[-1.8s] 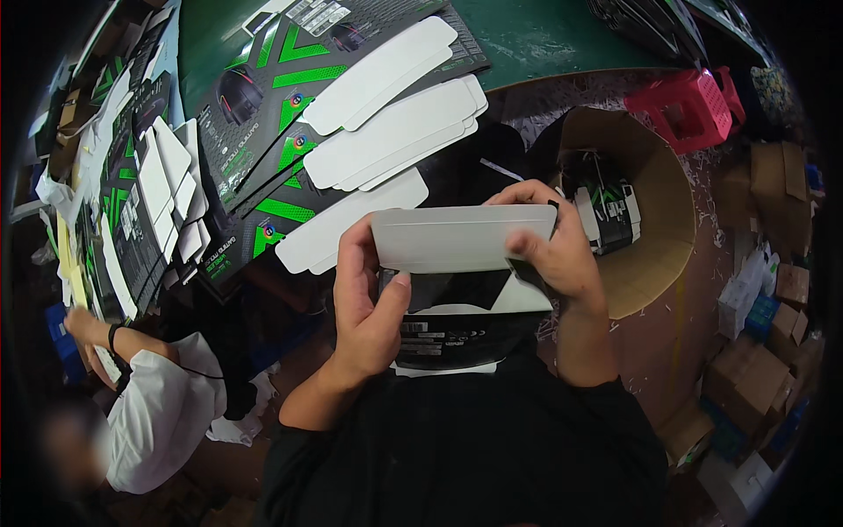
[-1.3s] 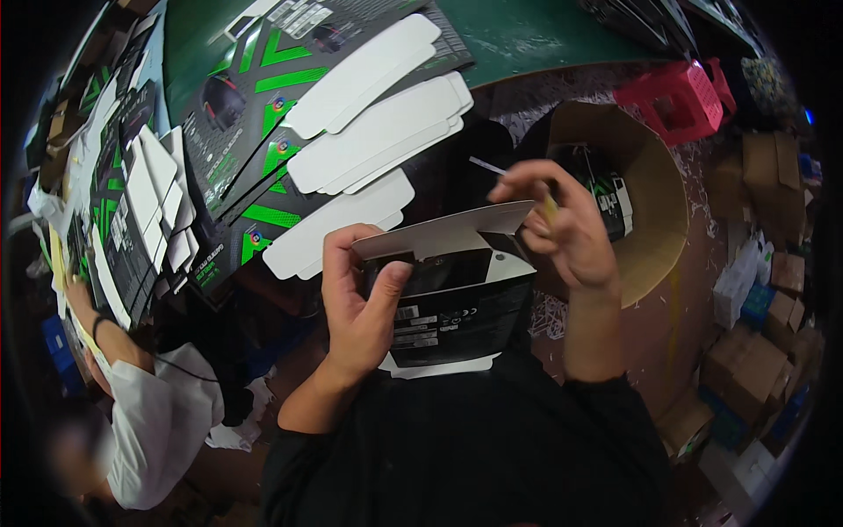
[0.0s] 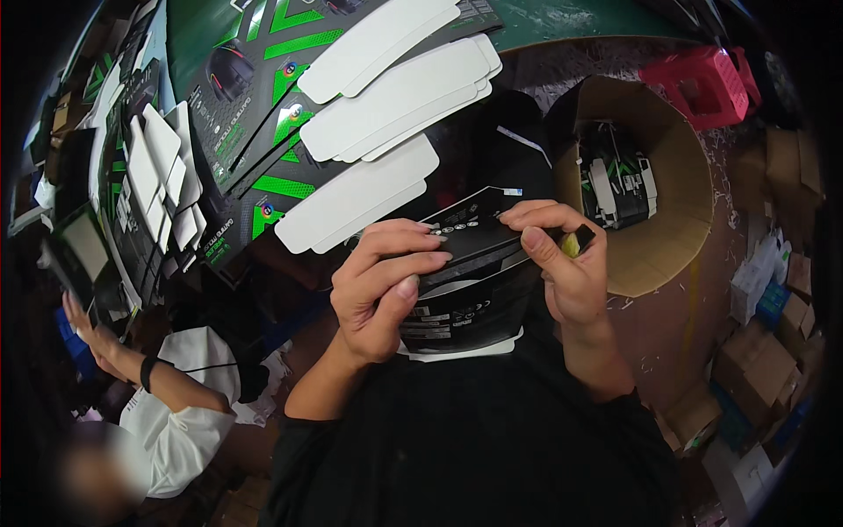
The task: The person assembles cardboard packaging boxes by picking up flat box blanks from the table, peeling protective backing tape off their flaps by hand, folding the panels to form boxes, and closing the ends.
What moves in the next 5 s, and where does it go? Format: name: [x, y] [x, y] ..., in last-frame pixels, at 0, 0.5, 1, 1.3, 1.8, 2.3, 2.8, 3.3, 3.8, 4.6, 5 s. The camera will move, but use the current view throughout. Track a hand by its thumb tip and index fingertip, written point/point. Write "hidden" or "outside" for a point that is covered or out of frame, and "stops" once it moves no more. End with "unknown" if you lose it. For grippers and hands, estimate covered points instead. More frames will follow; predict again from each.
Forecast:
black and green cardboard box: [464, 283] [466, 286] [458, 279] [398, 201] hidden hidden hidden hidden hidden hidden hidden
black and green cardboard box: [310, 46] [310, 46] [310, 46] [310, 46] [331, 37] [313, 31] [451, 96] [448, 247] [472, 266] [480, 264] [480, 268]
small yellow-handled tool: [573, 242] [563, 257] [554, 270] [666, 275] [601, 229] [592, 210] hidden hidden hidden hidden hidden
strip of tape backing: hidden hidden hidden hidden hidden hidden hidden hidden [560, 224] [560, 224] [559, 190]
left hand: [415, 282]/[437, 257] [431, 309]/[418, 284] [428, 286]/[370, 238] [318, 175]/[242, 109] [285, 35]/[224, 38] [244, 25]/[205, 23] [384, 33]/[357, 25] [477, 198]/[441, 177] [493, 243]/[462, 216] [500, 219]/[458, 192] [484, 226]/[442, 198]
right hand: [525, 233]/[514, 227] [527, 271]/[503, 260] [504, 267]/[502, 248] [670, 276]/[649, 209] [670, 217]/[571, 200] [628, 179]/[550, 190] [626, 210]/[656, 167] [564, 166]/[597, 164] [593, 195]/[639, 179] [555, 307]/[606, 311] [607, 205]/[656, 174]

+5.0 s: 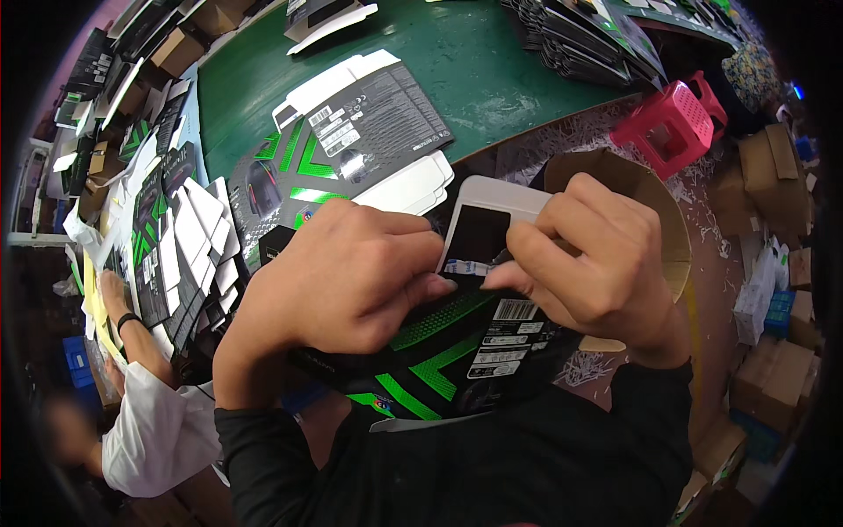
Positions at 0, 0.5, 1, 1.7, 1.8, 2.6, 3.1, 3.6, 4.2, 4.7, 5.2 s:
black and green cardboard box: [441, 329] [383, 293] [356, 277] [351, 259] [353, 262] [354, 268] [364, 264] [431, 281] [407, 287] [418, 290] [430, 315]
small yellow-handled tool: hidden hidden [576, 189] [566, 251] [561, 248] [603, 226] [624, 214] hidden hidden [526, 279] [516, 299]
strip of tape backing: [469, 267] [509, 196] [544, 126] [555, 204] [546, 201] [487, 228] hidden hidden hidden hidden hidden
left hand: [424, 295]/[396, 279] [303, 189]/[321, 200] [183, 425]/[183, 424] [439, 320]/[421, 333] [443, 313]/[424, 328] [445, 315]/[429, 333] [232, 201]/[248, 229] [460, 378]/[340, 280] [391, 350]/[371, 313] [392, 341]/[386, 303] [397, 325]/[379, 302]
right hand: [510, 271]/[535, 242] [702, 255]/[700, 248] [530, 147]/[556, 155] [525, 218]/[555, 221] [521, 213]/[548, 219] [488, 243]/[519, 245] [563, 206]/[613, 154] [471, 354]/[515, 331] [525, 350]/[473, 261] [483, 282]/[515, 243] [482, 310]/[486, 292]

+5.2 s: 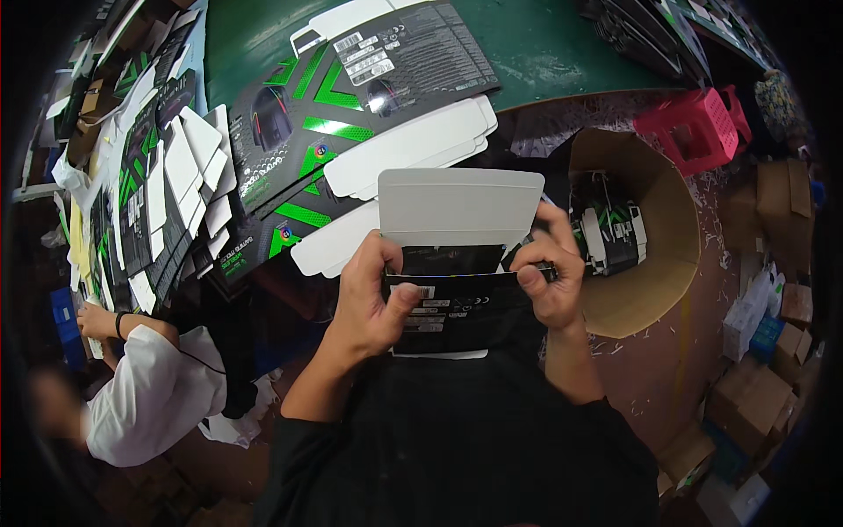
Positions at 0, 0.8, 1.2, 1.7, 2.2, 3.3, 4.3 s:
black and green cardboard box: [454, 277] [431, 287] [429, 293] [428, 300] [312, 26] outside outside
black and green cardboard box: [356, 105] [356, 105] [356, 105] [356, 105] [356, 105] [348, 55] [438, 250]
small yellow-handled tool: [548, 271] [516, 254] [516, 280] [510, 280] [623, 250] [606, 249] hidden
left hand: [416, 286]/[394, 256] [394, 286]/[398, 268] [401, 299]/[393, 284] [403, 301]/[374, 267] outside/[211, 8] [295, 48]/[276, 38] [319, 121]/[348, 122]
right hand: [510, 279]/[514, 259] [486, 250]/[478, 238] [482, 287]/[472, 269] [474, 273]/[473, 265] [641, 238]/[616, 211] [578, 233]/[567, 226] [696, 262]/[694, 270]

